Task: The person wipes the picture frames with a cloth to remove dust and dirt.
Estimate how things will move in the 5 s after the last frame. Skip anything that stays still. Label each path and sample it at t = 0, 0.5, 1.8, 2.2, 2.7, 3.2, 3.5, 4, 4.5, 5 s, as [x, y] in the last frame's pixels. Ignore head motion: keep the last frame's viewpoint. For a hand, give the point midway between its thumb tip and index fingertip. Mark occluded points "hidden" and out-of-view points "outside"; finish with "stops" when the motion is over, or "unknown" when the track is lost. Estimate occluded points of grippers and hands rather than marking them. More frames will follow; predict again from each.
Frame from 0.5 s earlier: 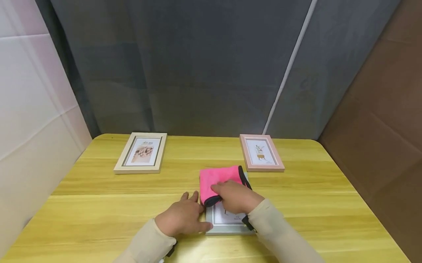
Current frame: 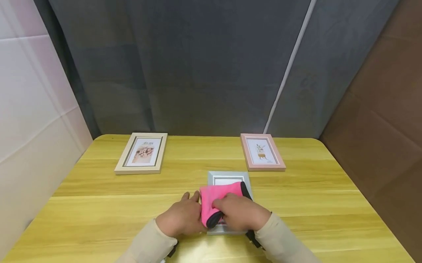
pink cloth with black trim: [224, 203] [221, 180] [227, 212] [227, 209] [240, 203] [221, 212] [243, 202] [227, 209] [220, 211] [243, 199]
left hand: [199, 215] [197, 211] [195, 184] stops
right hand: [211, 213] [213, 187] [216, 222] [215, 219] [226, 219] [214, 222] [229, 216] [218, 220] [214, 220] [233, 211]

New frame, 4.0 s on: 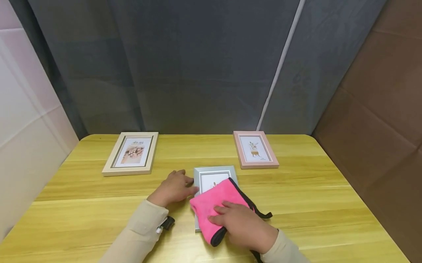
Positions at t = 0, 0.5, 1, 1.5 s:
pink cloth with black trim: [220, 209] [212, 211] [236, 198] [275, 183]
right hand: [211, 221] [207, 221] [226, 211] [259, 194]

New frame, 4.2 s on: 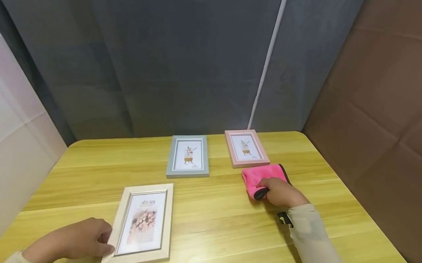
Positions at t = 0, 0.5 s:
cream picture frame: [142, 222] [217, 220]
left hand: [104, 243] [179, 242]

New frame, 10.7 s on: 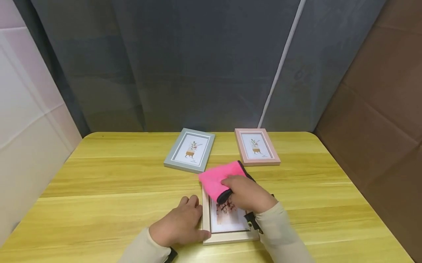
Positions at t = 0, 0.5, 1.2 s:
pink cloth with black trim: [225, 180] [222, 183] [226, 219]
right hand: [218, 188] [207, 192] [214, 232]

